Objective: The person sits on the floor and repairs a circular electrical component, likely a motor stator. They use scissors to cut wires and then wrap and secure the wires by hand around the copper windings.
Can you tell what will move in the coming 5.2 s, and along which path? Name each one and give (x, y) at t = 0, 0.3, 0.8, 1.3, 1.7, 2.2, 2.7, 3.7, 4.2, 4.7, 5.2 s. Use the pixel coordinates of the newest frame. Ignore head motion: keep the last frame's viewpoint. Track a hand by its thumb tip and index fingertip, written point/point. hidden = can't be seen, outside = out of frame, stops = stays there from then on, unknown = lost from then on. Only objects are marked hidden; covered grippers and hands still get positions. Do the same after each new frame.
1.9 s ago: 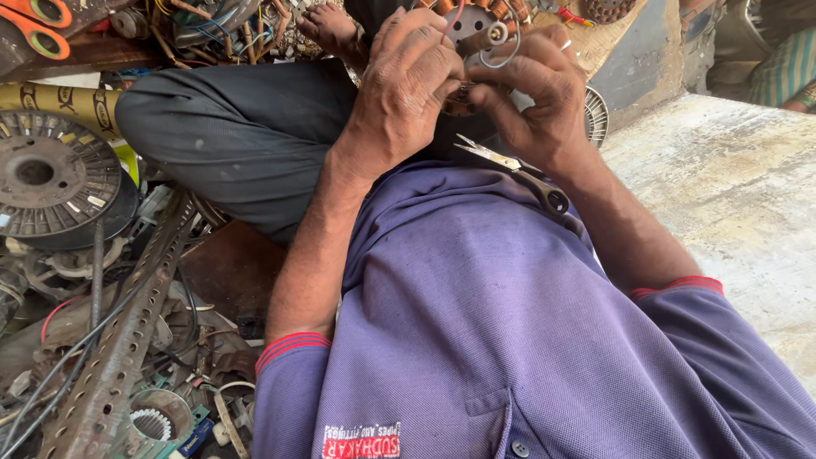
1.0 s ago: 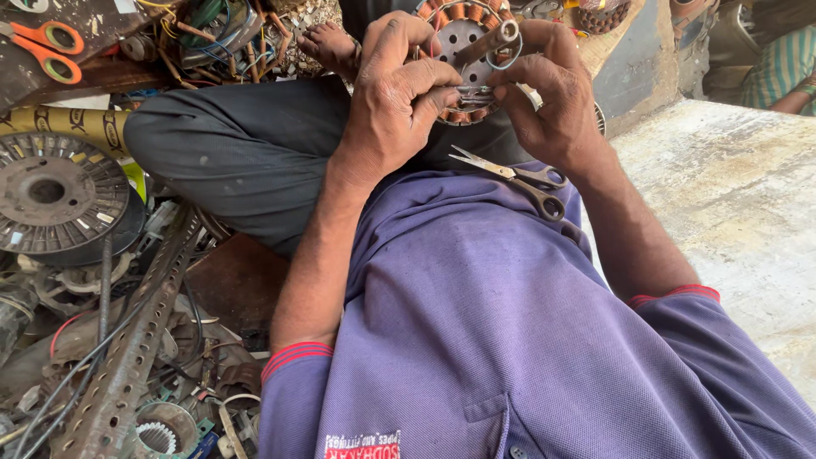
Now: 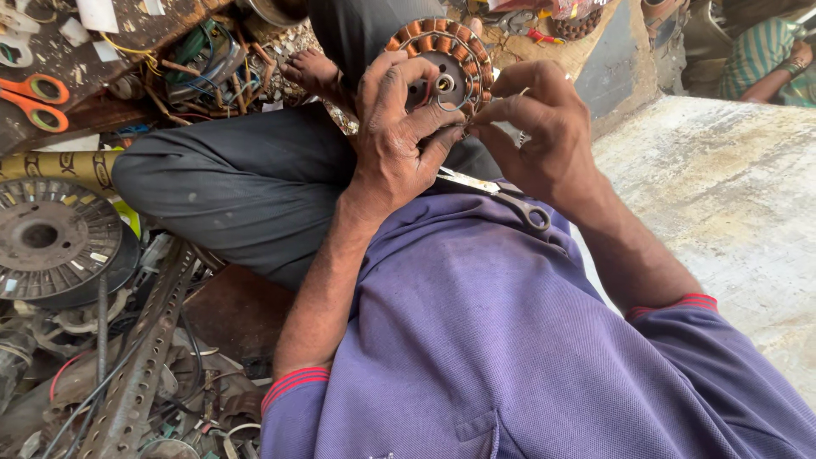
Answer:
left hand: (464, 135)/(459, 119) (470, 137)/(458, 126) (463, 125)/(449, 121) (466, 120)/(454, 120) (466, 120)/(457, 118) (470, 114)/(455, 112) (465, 106)/(454, 94) (470, 117)/(454, 120) (472, 132)/(459, 128) stops
right hand: (474, 130)/(481, 117) (477, 134)/(484, 123) (472, 134)/(473, 114) (472, 124)/(475, 113) (489, 114)/(485, 112) (477, 116)/(477, 112) (475, 112)/(489, 108) (479, 123)/(475, 124) (479, 131)/(485, 130) (480, 133)/(474, 143) (478, 134)/(476, 140)

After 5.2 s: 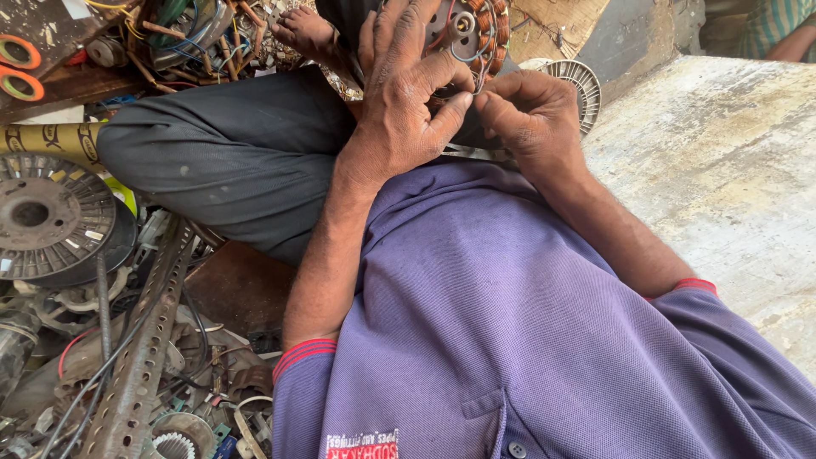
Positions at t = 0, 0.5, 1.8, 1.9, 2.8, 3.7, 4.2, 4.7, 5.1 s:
motor stator with copper windings: (446, 29) (445, 31) (443, 34) (443, 36) (440, 42) stops
left hand: (472, 97)/(463, 88) (472, 100)/(463, 90) (466, 108)/(456, 97) (445, 106)/(439, 89) (423, 61)/(420, 47) (423, 74)/(411, 78) (420, 87)/(410, 87) stops
right hand: (482, 100)/(481, 106) (479, 104)/(481, 104) (481, 109)/(491, 102) (485, 106)/(494, 101) (484, 106)/(485, 108) (486, 117)/(489, 114) (493, 88)/(494, 71) (501, 80)/(505, 74) (474, 97)/(480, 69)

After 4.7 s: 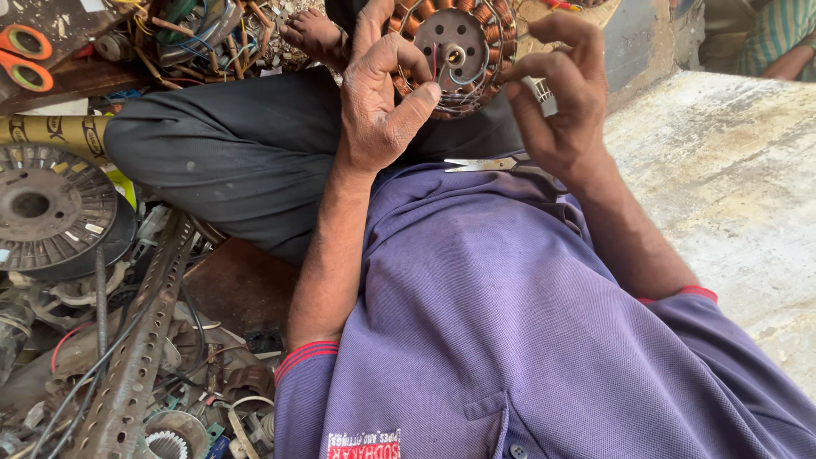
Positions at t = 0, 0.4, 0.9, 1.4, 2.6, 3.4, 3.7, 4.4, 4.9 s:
left hand: (432, 94)/(423, 87) (433, 93)/(425, 86) (441, 93)/(429, 61) (447, 110)/(445, 97) (428, 99)/(435, 93) (442, 70)/(426, 77) (442, 65)/(424, 78) (445, 81)/(448, 70) (447, 80)/(452, 71)
right hand: (509, 86)/(513, 80) (481, 101)/(488, 74) (479, 98)/(481, 84) (479, 94)/(468, 69) (470, 103)/(462, 92) (470, 101)/(458, 97) (474, 95)/(465, 87) (461, 106)/(481, 93) (470, 97)/(474, 89)

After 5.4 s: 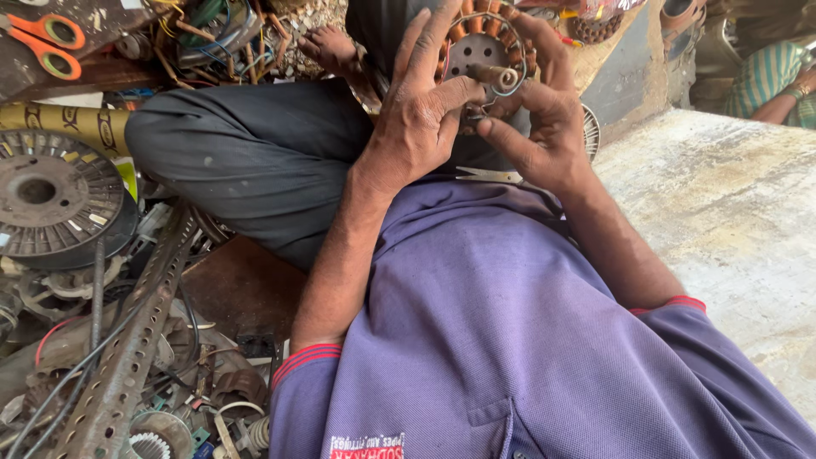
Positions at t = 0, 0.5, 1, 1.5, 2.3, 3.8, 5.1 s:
left hand: (469, 89)/(490, 86) (482, 122)/(475, 115) (493, 109)/(486, 99) (477, 91)/(475, 76) (484, 118)/(470, 105) (481, 122)/(490, 96) (483, 113)/(474, 111)
right hand: (480, 124)/(487, 114) (481, 138)/(488, 125) (490, 134)/(499, 120) (487, 133)/(492, 110) (487, 126)/(490, 101) (481, 112)/(486, 92) (485, 125)/(486, 109)

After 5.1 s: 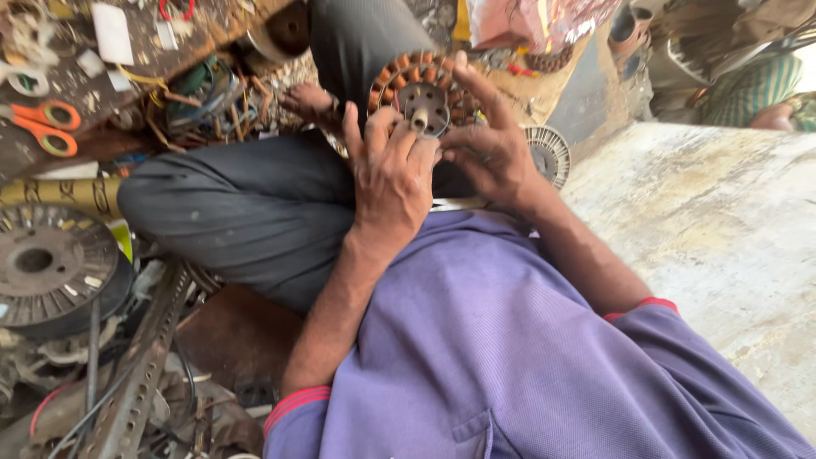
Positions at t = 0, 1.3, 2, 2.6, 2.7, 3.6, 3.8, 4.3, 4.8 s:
motor stator with copper windings: (422, 105) (425, 119) (419, 117) (422, 109) (425, 101) (433, 90) (433, 89) (430, 93) (429, 97)
left hand: (439, 148)/(431, 147) (437, 159)/(440, 148) (427, 161)/(431, 151) (434, 145)/(437, 143) (433, 143)/(436, 142) (432, 132)/(434, 119) (434, 134)/(439, 116) (426, 137)/(438, 124) (428, 130)/(424, 123)
right hand: (445, 157)/(443, 144) (458, 162)/(451, 150) (448, 163)/(446, 156) (444, 153)/(442, 142) (447, 151)/(445, 141) (451, 149)/(456, 127) (446, 143)/(457, 114) (440, 142)/(444, 126) (441, 140)/(444, 126)

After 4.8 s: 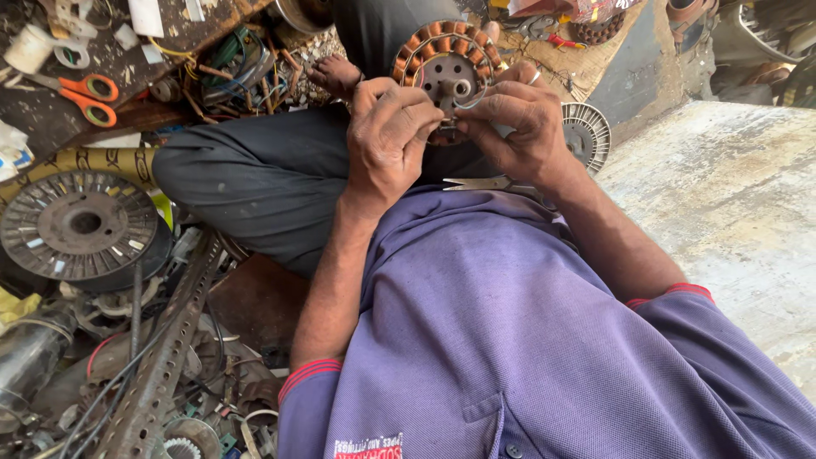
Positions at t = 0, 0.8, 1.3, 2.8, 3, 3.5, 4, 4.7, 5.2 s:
left hand: (444, 116)/(441, 108) (447, 107)/(441, 99) (453, 112)/(447, 103) (450, 118)/(450, 98) (448, 120)/(447, 109) (438, 118)/(430, 94) (446, 117)/(440, 114) (438, 104)/(448, 87) (442, 105)/(437, 108)

